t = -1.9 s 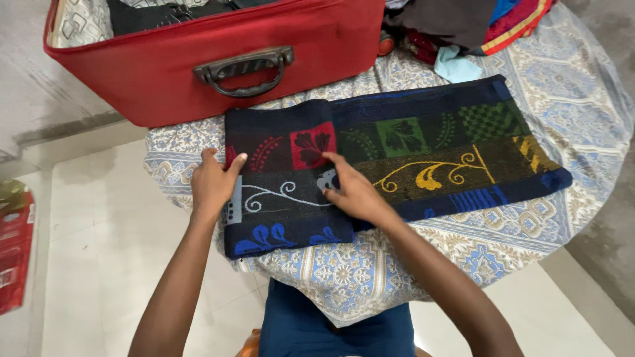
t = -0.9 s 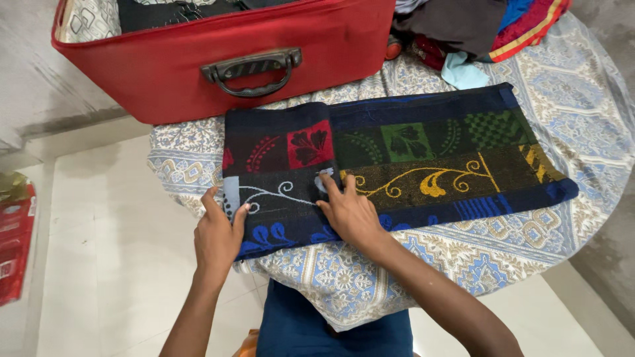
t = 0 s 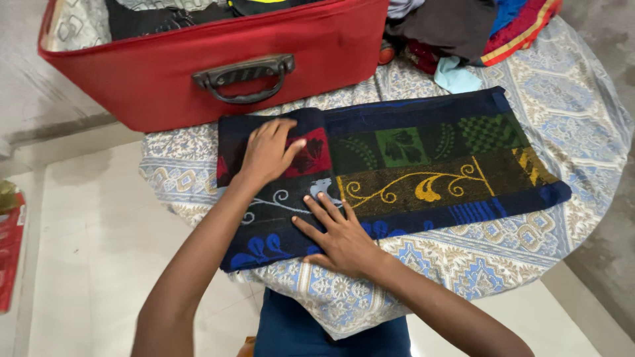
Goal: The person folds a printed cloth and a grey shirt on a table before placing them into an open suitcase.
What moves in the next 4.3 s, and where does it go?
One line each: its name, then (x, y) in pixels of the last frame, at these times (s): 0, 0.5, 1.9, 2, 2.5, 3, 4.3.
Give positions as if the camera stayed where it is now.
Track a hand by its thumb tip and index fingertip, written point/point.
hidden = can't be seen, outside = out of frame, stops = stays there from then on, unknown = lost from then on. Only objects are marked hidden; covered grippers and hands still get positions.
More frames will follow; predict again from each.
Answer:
left hand: (302, 143)/(293, 123) (329, 112)/(314, 103) (336, 111)/(314, 111) (329, 114)/(306, 112) (293, 115)/(274, 113) (251, 121)/(232, 116) (230, 269)/(235, 234)
right hand: (303, 261)/(294, 218) (306, 263)/(295, 220) (308, 263)/(295, 220) (308, 264)/(295, 220) (304, 260)/(296, 215) (326, 218)/(330, 191) (310, 259)/(299, 223)

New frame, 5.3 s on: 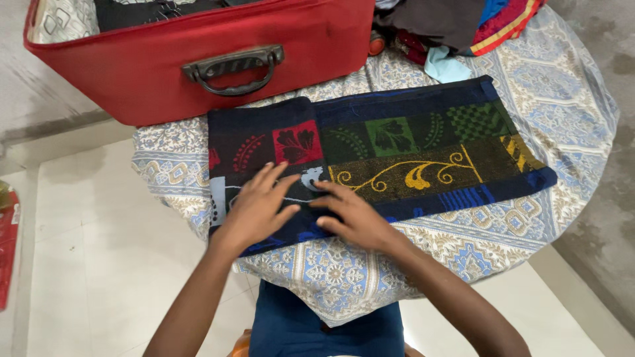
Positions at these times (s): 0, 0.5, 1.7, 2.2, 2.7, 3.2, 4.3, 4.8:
dark printed cloth with floral pattern: (367, 162) (367, 162) (337, 162) (335, 162) (341, 159) (363, 147) (374, 166) (374, 163)
left hand: (297, 208)/(294, 175) (341, 207)/(331, 172) (174, 144)/(160, 107) (151, 125)/(139, 86) (146, 128)/(134, 90) (289, 147)/(287, 120) (272, 122)/(259, 105) (268, 112)/(257, 108)
right hand: (319, 225)/(313, 203) (442, 176)/(450, 161) (328, 178)/(326, 171) (217, 145)/(218, 166) (260, 131)/(270, 110) (412, 75)/(409, 26) (446, 127)/(449, 136) (462, 100)/(469, 88)

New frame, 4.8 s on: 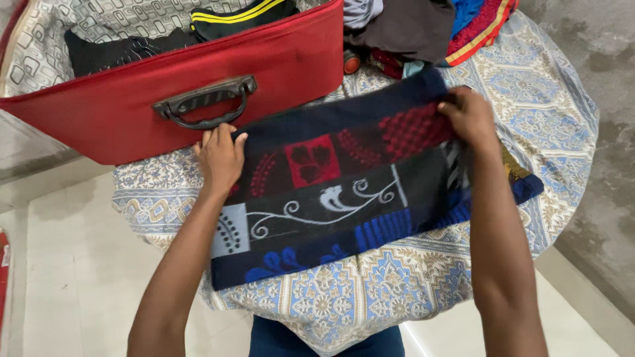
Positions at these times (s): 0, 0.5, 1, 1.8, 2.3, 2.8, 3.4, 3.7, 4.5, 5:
dark printed cloth with floral pattern: (357, 178) (364, 172) (366, 175) (365, 176) (371, 178) (371, 176) (379, 164) (379, 175) (383, 173) (378, 174)
left hand: (245, 136)/(234, 132) (273, 165)/(258, 142) (279, 271)/(276, 221) (238, 265)/(249, 240) (245, 272)/(264, 243) (244, 274)/(267, 240) (276, 267)/(286, 238) (265, 205)/(247, 182) (263, 176)/(236, 156) (280, 208)/(243, 176)
right hand: (441, 108)/(447, 95) (460, 139)/(472, 153) (466, 159)/(485, 147) (488, 148)/(499, 147) (472, 137)/(487, 143) (457, 104)/(478, 99) (468, 81)/(487, 78) (473, 105)/(495, 118) (510, 160)/(534, 158) (465, 115)/(474, 114)

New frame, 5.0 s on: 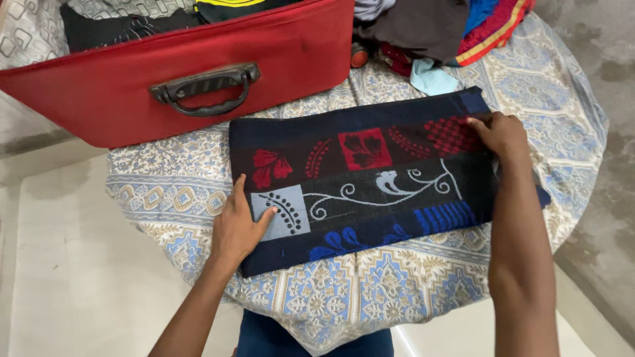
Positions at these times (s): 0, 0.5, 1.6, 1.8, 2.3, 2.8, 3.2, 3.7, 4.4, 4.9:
left hand: (276, 208)/(239, 173) (276, 212)/(249, 179) (258, 267)/(255, 251) (260, 276)/(263, 258) (264, 264)/(274, 246) (250, 160)/(236, 149) (258, 148)/(254, 135) (349, 190)/(333, 152) (372, 227)/(374, 184) (366, 243)/(371, 188)
right hand: (469, 122)/(478, 121) (472, 103)/(484, 105) (539, 169)/(554, 178) (527, 176)/(551, 176) (533, 169)/(554, 175) (473, 169)/(496, 137) (438, 180)/(446, 149) (439, 130)/(454, 110) (393, 166)/(396, 136) (444, 157)/(449, 135)

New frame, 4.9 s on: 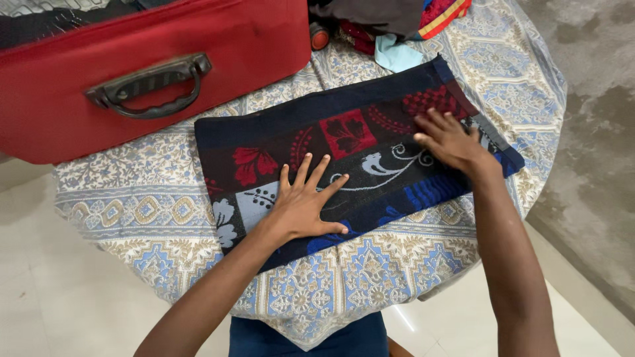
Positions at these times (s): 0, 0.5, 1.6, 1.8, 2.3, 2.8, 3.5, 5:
left hand: (346, 236)/(346, 178) (346, 226)/(341, 171) (260, 156)/(248, 122) (325, 154)/(315, 118) (286, 184)/(261, 150) (280, 182)/(266, 150) (269, 252)/(246, 210) (237, 178)/(215, 159)
right hand: (416, 139)/(419, 117) (415, 124)/(426, 99) (426, 109)/(440, 84) (366, 121)/(371, 91) (409, 97)/(423, 75) (323, 213)/(324, 167) (459, 154)/(473, 128) (377, 227)/(355, 202)

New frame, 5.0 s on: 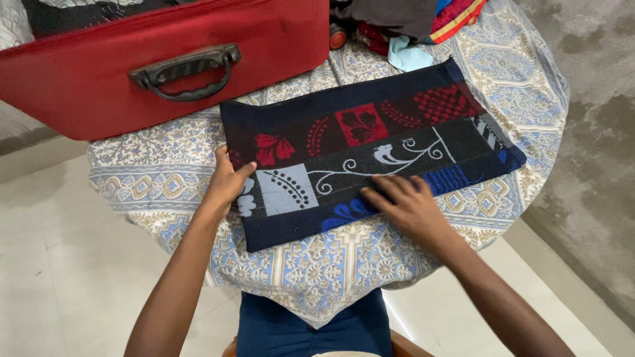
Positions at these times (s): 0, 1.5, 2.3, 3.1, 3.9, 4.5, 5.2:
dark printed cloth with floral pattern: (363, 152) (366, 155) (364, 151) (303, 171) (301, 177) stops
left hand: (254, 164)/(233, 146) (253, 160)/(232, 139) (243, 151)/(228, 132) (160, 177)/(137, 154) (181, 252)/(148, 226) (291, 184)/(267, 147) (308, 150)/(300, 124)
right hand: (385, 212)/(365, 188) (465, 109)/(483, 125) (467, 99)/(474, 94) (418, 114)/(427, 98) (440, 170)/(455, 163) (325, 191)/(324, 151) (309, 159)/(307, 131)

